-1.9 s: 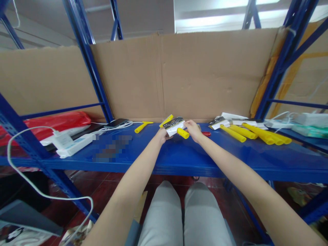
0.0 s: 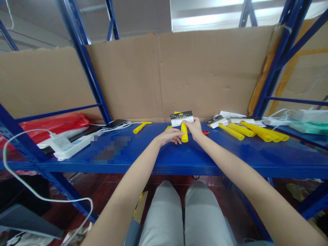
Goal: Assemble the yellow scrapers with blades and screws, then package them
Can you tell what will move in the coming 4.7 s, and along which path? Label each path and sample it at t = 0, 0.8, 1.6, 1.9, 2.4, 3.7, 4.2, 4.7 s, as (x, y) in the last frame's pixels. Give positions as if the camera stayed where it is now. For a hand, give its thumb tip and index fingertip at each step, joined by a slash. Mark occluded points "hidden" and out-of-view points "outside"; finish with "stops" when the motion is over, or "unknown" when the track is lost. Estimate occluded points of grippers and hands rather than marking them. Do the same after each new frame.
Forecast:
yellow scraper: (183, 128) (188, 132) (183, 136) (182, 136) (182, 134) (231, 128) (237, 128) (240, 128)
black and white packaging card: (182, 118) hidden (181, 123) (178, 122) (176, 121) (228, 119) (225, 119) (230, 117)
left hand: (188, 133)/(184, 136) (189, 138)/(185, 139) (184, 134)/(184, 122) (182, 133)/(180, 120) (181, 132)/(178, 119) (184, 133)/(182, 123) (176, 128)/(175, 123) (166, 127)/(166, 123)

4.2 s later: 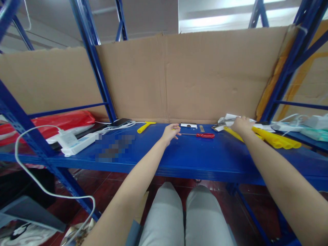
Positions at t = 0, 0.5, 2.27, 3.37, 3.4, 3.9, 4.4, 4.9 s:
yellow scraper handle: (145, 126) (145, 126) hidden (171, 132) (171, 131) (172, 133) stops
red-handled screwdriver: (200, 135) (200, 135) (198, 135) (209, 136) (210, 136) (213, 136) (218, 134) (215, 134)
left hand: (181, 130)/(180, 124) (170, 128)/(171, 124) unknown
right hand: (230, 125)/(235, 120) (217, 124)/(216, 121) (206, 132)/(204, 134) (211, 136)/(209, 136) (213, 136)/(210, 137) (212, 137)/(212, 138) (213, 134)/(215, 134) (212, 134)/(216, 132)

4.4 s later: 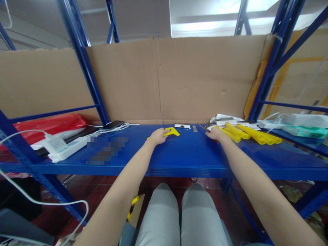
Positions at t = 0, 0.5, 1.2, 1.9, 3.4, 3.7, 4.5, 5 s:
yellow scraper handle: (166, 135) (166, 135) (168, 136) (170, 137) stops
metal scraper blade: (195, 128) (195, 128) (195, 128) (195, 128) (196, 131) (195, 131) (189, 130) (186, 132)
left hand: (166, 135)/(170, 131) (167, 135)/(171, 132) (168, 137)/(173, 133) (170, 137)/(175, 133) (171, 138)/(176, 134) (172, 138)/(176, 134) (172, 138)/(177, 134) (174, 139)/(179, 136)
right hand: (205, 133)/(207, 133) (204, 134)/(208, 132) (195, 134)/(193, 130) (193, 134)/(192, 131) (196, 135)/(199, 133) (196, 135)/(198, 133) (193, 133)/(194, 136) (191, 135)/(191, 137)

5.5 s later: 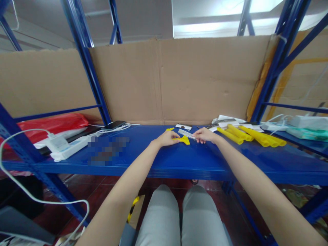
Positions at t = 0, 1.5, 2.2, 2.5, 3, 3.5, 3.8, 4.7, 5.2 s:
left hand: (180, 141)/(181, 139) (181, 138)/(185, 134) stops

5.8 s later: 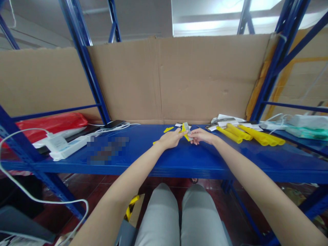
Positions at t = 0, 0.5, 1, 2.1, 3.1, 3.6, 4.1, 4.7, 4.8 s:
yellow scraper handle: (174, 137) (177, 138) (177, 139) (174, 137) (162, 128) (158, 125) (160, 126) (161, 133) (162, 136)
metal scraper blade: (188, 131) (192, 136) (192, 135) (188, 132) (171, 119) (165, 117) (168, 118) (173, 125) (175, 130)
small yellow clamp plate: (169, 129) (169, 129) (169, 129) (169, 129) (169, 129) (169, 129) (173, 133) (180, 139) (179, 139)
left hand: (180, 137)/(188, 132) (182, 140)/(191, 136) (181, 140)/(192, 136) (179, 137)/(187, 134) (167, 127)/(171, 121) (162, 125)/(165, 118) (164, 126)/(168, 119) (168, 131)/(173, 127) (169, 134)/(174, 131)
right hand: (186, 135)/(190, 138) (187, 129)/(192, 133) (187, 128)/(193, 132) (186, 137)/(191, 138) (189, 132)/(188, 133) (167, 135)/(166, 132) unknown

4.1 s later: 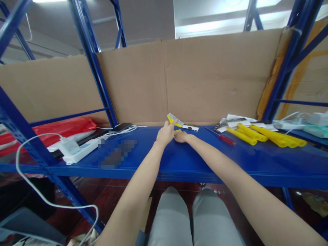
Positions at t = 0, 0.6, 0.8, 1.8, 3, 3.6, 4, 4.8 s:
yellow scraper handle: (169, 128) (169, 135) (170, 139) (171, 141) (176, 142) stops
metal scraper blade: (176, 120) (181, 127) (183, 132) (183, 137) (188, 139) (188, 139) (188, 140) hidden
small yellow clamp plate: (182, 135) (190, 141) (190, 142) (197, 137) (195, 135) (194, 135) (193, 136) (189, 138)
left hand: (173, 127)/(176, 120) (176, 133)/(181, 128) (178, 136)/(182, 132) (179, 140)/(184, 137) (185, 140)/(190, 140) (185, 140)/(190, 140) (184, 140)/(187, 139) (184, 140)/(186, 139)

